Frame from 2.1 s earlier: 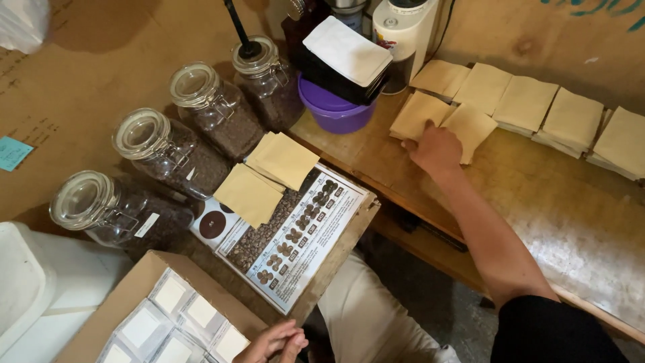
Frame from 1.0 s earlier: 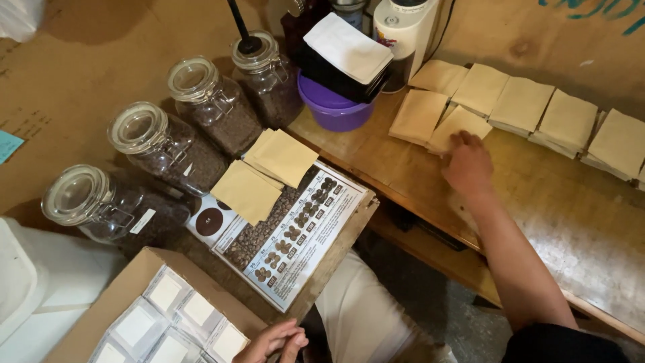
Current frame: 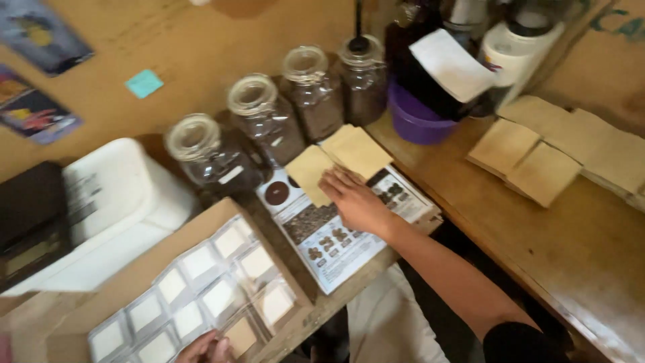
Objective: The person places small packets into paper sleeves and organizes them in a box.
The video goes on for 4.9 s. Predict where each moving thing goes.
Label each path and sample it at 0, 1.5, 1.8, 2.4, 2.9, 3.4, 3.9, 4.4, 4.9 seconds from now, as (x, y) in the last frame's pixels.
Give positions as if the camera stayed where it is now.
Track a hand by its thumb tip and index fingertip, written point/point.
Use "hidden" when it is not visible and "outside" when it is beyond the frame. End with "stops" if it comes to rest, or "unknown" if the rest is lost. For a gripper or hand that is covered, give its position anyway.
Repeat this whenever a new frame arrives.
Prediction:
tan paper sleeve: (313, 173) outside (169, 353) outside outside outside outside outside outside
left hand: (228, 342)/(218, 334) outside outside outside outside outside outside outside outside
right hand: (337, 205)/(318, 184) (186, 350)/(188, 330) (190, 334)/(191, 325) outside/(176, 358) outside outside outside outside outside

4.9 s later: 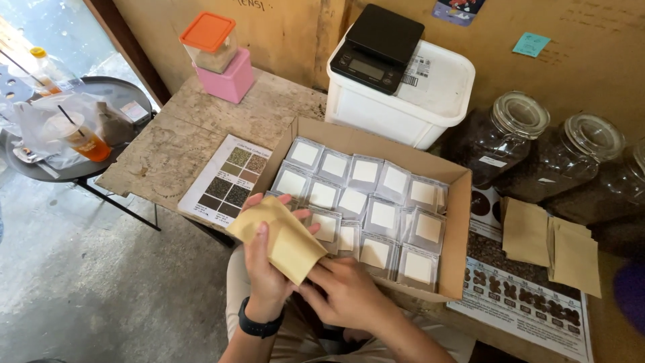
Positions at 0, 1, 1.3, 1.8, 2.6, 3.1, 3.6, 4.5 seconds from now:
tan paper sleeve: (278, 239) (253, 226) (259, 219) (290, 219) (312, 222) (313, 227) (333, 215) (357, 231)
small white packet: hidden (326, 229) (355, 216) (356, 244) (366, 246) (362, 242) (370, 230) (380, 259)
left hand: (262, 225)/(263, 197) (216, 209)/(229, 196) (222, 206)/(233, 193) (279, 220)/(249, 198) (319, 231)/(276, 199) (321, 234)/(282, 203) (308, 202)/(313, 174) (333, 203)/(341, 188)
right hand: (297, 284)/(294, 270) (332, 231)/(336, 223) (360, 199)/(359, 192) (351, 212)/(355, 207) (365, 226)/(365, 210) (357, 244)/(352, 224) (379, 243)/(374, 229) (391, 265)/(387, 249)

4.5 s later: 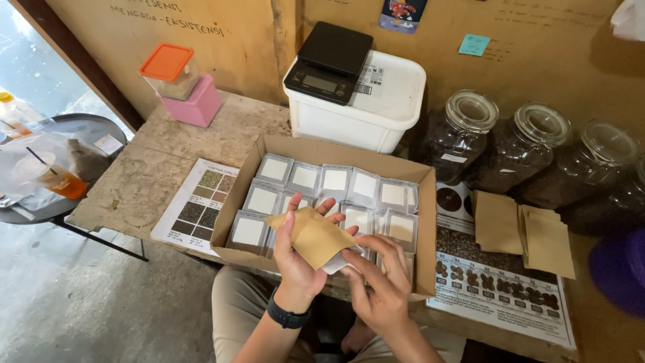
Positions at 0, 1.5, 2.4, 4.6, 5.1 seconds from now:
tan paper sleeve: (315, 237) (339, 250) (344, 256) outside outside
left hand: (290, 212)/(301, 196) (348, 270)/(347, 247) (341, 249)/(335, 265) unknown
right hand: (348, 266)/(344, 251) (359, 260)/(400, 222) (360, 247)/(369, 275) outside outside

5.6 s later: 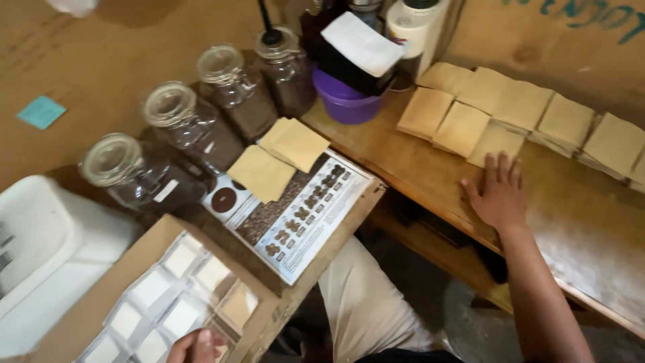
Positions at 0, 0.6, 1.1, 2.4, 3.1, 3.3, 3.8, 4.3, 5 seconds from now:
tan paper sleeve: (261, 173) (261, 173) (257, 173) (151, 362) outside outside outside outside outside
right hand: (466, 179)/(491, 153) (296, 202)/(291, 185) (271, 202)/(261, 201) (158, 360)/(168, 347) outside outside outside outside outside

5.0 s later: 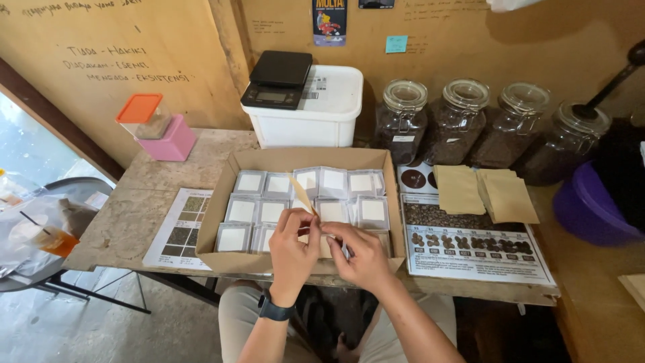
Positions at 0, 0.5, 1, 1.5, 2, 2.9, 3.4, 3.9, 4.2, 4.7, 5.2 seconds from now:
tan paper sleeve: (304, 200) (307, 208) (308, 204) (307, 203) (291, 199) (284, 211) (288, 215) (289, 230) (292, 230) (284, 225) (239, 210)
left hand: (314, 218)/(313, 224) (312, 218)/(310, 220) (310, 222)/(308, 222) (307, 217)/(308, 214) (309, 219)/(316, 209) (262, 206)/(273, 198) (284, 214)/(277, 190) (279, 214)/(262, 189) (283, 213)/(271, 184) (270, 212)/(261, 192) (206, 202)/(212, 197)
right hand: (329, 235)/(318, 226) (323, 235)/(311, 219) (324, 241)/(319, 224) (322, 243)/(319, 225) (323, 244)/(315, 214) (313, 230)/(304, 229) (305, 249)/(300, 235) (302, 258)/(300, 245) (305, 258)/(302, 243) (297, 261)/(296, 248) (333, 221)/(326, 211)

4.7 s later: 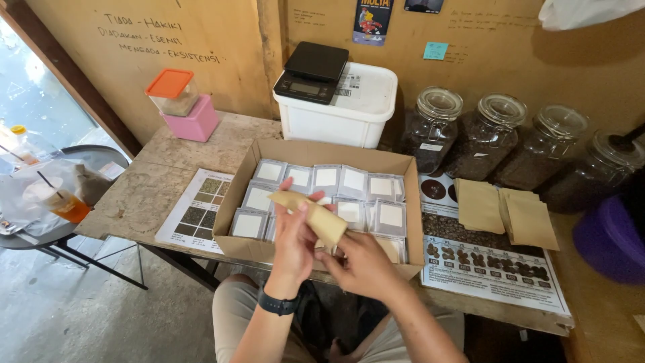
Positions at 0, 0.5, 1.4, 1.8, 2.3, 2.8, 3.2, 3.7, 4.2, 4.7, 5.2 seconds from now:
tan paper sleeve: (311, 217) (263, 196) (263, 195) (262, 194) (255, 193) (255, 193) (250, 196) (251, 196) (250, 196) (271, 184) (320, 202)
small white packet: (349, 212) (346, 213) (346, 178) (304, 188) (281, 201) (267, 202) (265, 203) (257, 203) hidden hidden hidden
left hand: (301, 202)/(291, 180) (233, 184)/(237, 180) (232, 180)/(244, 181) (229, 183)/(241, 182) (218, 185)/(238, 184) (218, 186)/(238, 184) (215, 187)/(239, 185) (214, 188)/(239, 185) (226, 184)/(248, 180) (240, 183)/(264, 185) (329, 230)/(318, 208)
right hand: (320, 255)/(320, 242) (355, 220)/(348, 209) (362, 170)/(350, 166) (304, 197)/(312, 186) (291, 203)/(284, 202) (277, 200)/(267, 200) (281, 200)/(265, 198) (266, 203)/(263, 202) (259, 218)/(260, 204) (295, 189)/(285, 182) (327, 205)/(333, 192)

